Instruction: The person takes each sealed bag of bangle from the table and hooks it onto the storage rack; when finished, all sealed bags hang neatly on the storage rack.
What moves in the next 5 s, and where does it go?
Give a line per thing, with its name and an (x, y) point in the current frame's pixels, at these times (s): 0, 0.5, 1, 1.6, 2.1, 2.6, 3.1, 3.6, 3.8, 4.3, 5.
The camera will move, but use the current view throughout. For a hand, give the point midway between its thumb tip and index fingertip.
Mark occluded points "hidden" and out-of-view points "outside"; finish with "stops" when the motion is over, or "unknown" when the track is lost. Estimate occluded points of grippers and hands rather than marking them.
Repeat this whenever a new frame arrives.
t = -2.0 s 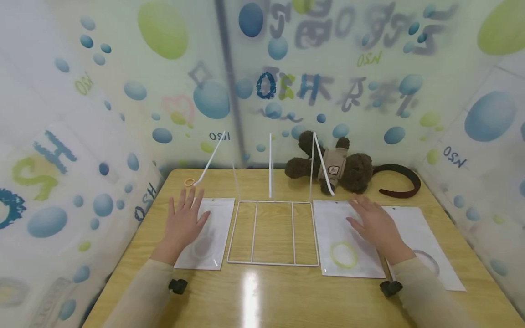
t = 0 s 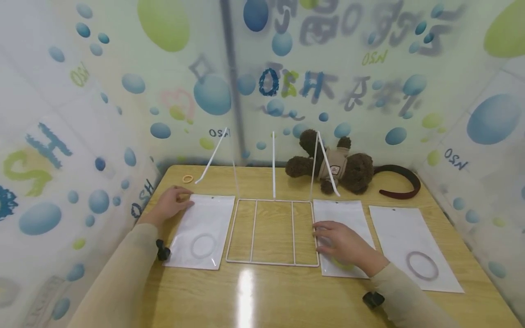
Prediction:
sealed bag with white bangle: (201, 231) (201, 231) (200, 230) (199, 230) (202, 228) (200, 227) (201, 227) (194, 219) (191, 216) (191, 208) (200, 197)
left hand: (188, 198) (186, 197) (181, 194) (175, 193) (176, 190) (169, 186) (167, 192) (155, 186) (150, 180) (148, 173) (162, 166)

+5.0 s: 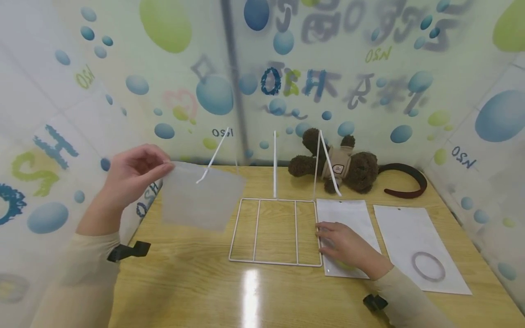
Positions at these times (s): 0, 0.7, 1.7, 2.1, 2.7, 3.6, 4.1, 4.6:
sealed bag with white bangle: (201, 197) (216, 177) (225, 165) stops
left hand: (164, 166) (182, 147) (190, 140) (180, 148) (196, 202) (229, 243) (229, 249) (229, 250)
right hand: (313, 243) (313, 243) (313, 243) (313, 242) (314, 243) (314, 243) (314, 243) (326, 229)

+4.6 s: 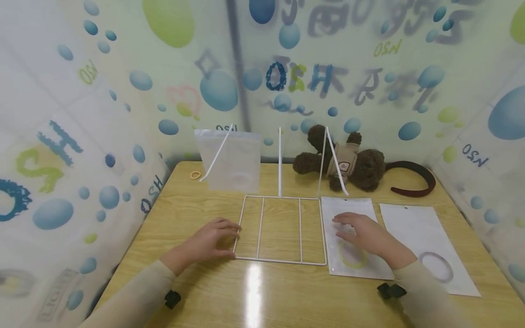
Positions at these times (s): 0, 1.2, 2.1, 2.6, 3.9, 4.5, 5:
right hand: (331, 227) (362, 203) (364, 202) (368, 204) (371, 206) (370, 202) (358, 206)

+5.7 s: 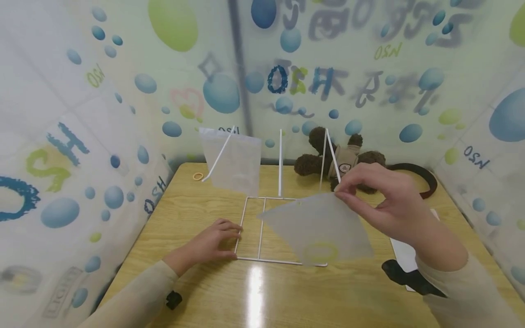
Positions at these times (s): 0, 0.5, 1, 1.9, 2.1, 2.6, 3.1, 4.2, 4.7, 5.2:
sealed bag with yellow-green bangle: (317, 228) (307, 217) (304, 214) (294, 184) (293, 182) (289, 180) stops
right hand: (336, 194) (317, 188) (311, 181) (307, 151) (307, 147) (308, 145) (349, 153) (425, 206) (427, 209) (424, 213)

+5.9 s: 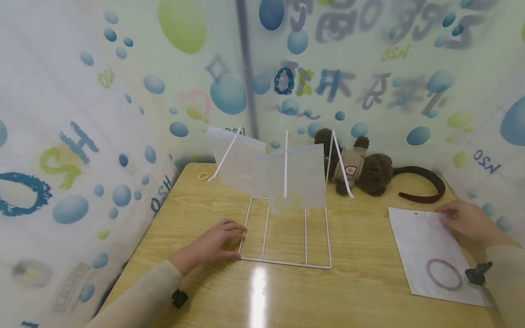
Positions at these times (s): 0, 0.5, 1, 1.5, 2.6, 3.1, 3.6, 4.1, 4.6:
sealed bag with dark purple bangle: (434, 255) (432, 256) (433, 256) (434, 254) (417, 250) (415, 242) (415, 230) (406, 225) (387, 228)
right hand: (435, 216) (437, 218) (441, 217) (445, 213) (439, 212) (429, 208) (414, 211) (398, 203) (392, 197)

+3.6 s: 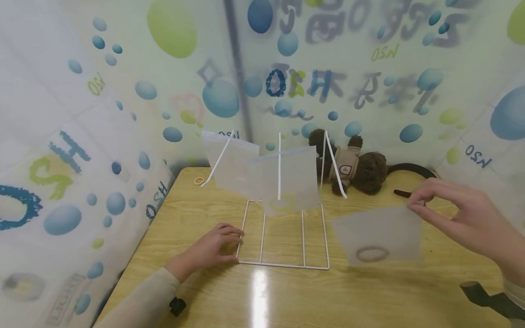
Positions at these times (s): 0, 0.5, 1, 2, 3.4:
sealed bag with dark purple bangle: (379, 236) (367, 229) (358, 229) (350, 215) (329, 182)
right hand: (407, 208) (390, 202) (383, 196) (372, 180) (359, 152)

